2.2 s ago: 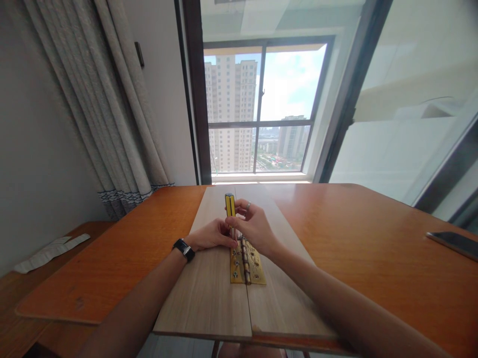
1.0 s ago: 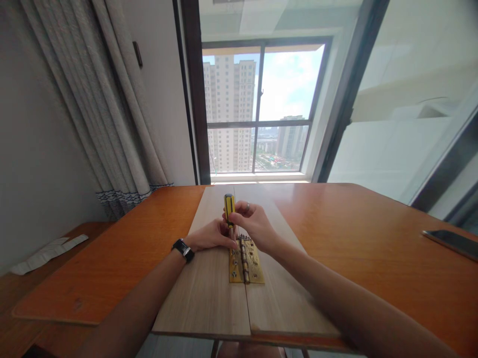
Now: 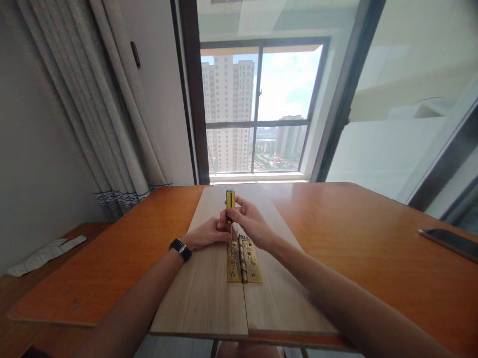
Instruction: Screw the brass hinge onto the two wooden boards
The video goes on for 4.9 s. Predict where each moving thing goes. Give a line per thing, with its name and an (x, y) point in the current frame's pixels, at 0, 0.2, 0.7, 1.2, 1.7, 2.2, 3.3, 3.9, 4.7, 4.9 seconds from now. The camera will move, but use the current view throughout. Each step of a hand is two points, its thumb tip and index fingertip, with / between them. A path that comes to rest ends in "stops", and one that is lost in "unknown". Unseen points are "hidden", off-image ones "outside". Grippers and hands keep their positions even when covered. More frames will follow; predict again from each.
left hand: (236, 241)/(235, 235) (234, 237)/(236, 229) (234, 241)/(232, 237) (236, 243)/(234, 231) (238, 242)/(238, 228) (239, 241)/(236, 234) (238, 243)/(236, 233) (236, 230)/(236, 229) (238, 234)/(238, 231) (238, 235)/(237, 232)

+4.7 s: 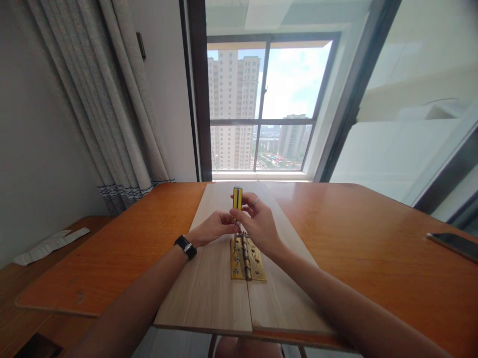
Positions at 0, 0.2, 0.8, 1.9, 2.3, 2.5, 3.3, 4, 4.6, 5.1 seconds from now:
left hand: (242, 231)/(242, 228) (242, 232)/(240, 230) (243, 234)/(243, 225) (245, 235)/(239, 232) (243, 237)/(237, 232) (243, 236)/(239, 226) (244, 240)/(239, 235) stops
right hand: (230, 209)/(230, 204) (230, 210)/(230, 204) (229, 210)/(228, 202) (232, 207)/(236, 203) (233, 210)/(226, 209) (234, 207)/(227, 204) (242, 203)/(230, 203) stops

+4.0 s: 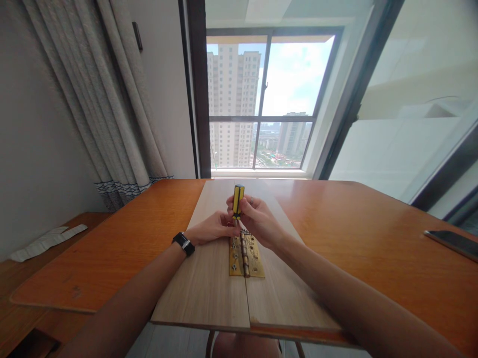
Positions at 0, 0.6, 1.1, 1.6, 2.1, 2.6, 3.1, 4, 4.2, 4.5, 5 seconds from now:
left hand: (243, 235)/(240, 234) (243, 236)/(240, 238) (236, 229)/(237, 236) (240, 230)/(239, 238) (241, 237)/(236, 232) (243, 235)/(241, 225) (243, 232)/(243, 216) (244, 231)/(237, 232) (245, 231)/(236, 235) (245, 232)/(237, 234) (234, 219)/(238, 226)
right hand: (240, 199)/(231, 204) (240, 196)/(231, 199) (242, 198)/(224, 205) (234, 205)/(234, 203) (238, 203)/(225, 213) (227, 209)/(224, 208) (233, 199)/(232, 198) (238, 196)/(228, 198) (233, 201)/(236, 198) (232, 201)/(239, 205) (235, 197)/(229, 206)

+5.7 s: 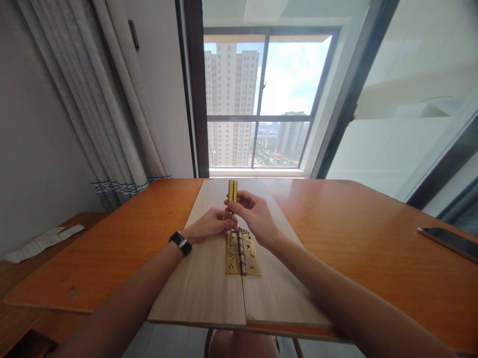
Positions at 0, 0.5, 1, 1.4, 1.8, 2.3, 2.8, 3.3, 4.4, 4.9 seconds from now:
left hand: (238, 225)/(235, 231) (238, 225)/(235, 230) (238, 225)/(235, 233) (238, 227)/(237, 230) (238, 225)/(236, 234) (234, 231)/(234, 240) (237, 229)/(233, 240) (232, 221)/(230, 230) (238, 226)/(236, 227) (237, 226)/(239, 214)
right hand: (226, 203)/(227, 199) (225, 205)/(223, 200) (225, 209)/(222, 200) (227, 205)/(219, 203) (224, 211)/(225, 208) (224, 217)/(220, 214) (224, 210)/(227, 216) (222, 215)/(223, 211) (223, 209)/(226, 201) (226, 205)/(223, 201)

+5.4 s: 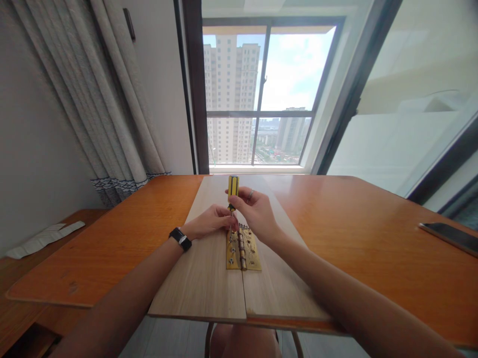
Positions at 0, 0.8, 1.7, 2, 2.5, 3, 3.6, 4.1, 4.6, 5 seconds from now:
left hand: (239, 220)/(235, 231) (240, 226)/(236, 235) (239, 228)/(236, 235) (241, 228)/(237, 237) (241, 230)/(237, 237) stops
right hand: (229, 196)/(227, 200) (236, 196)/(235, 198) (236, 191)/(229, 202) (240, 187)/(230, 198) (239, 189)/(227, 199) (243, 186)/(232, 197) stops

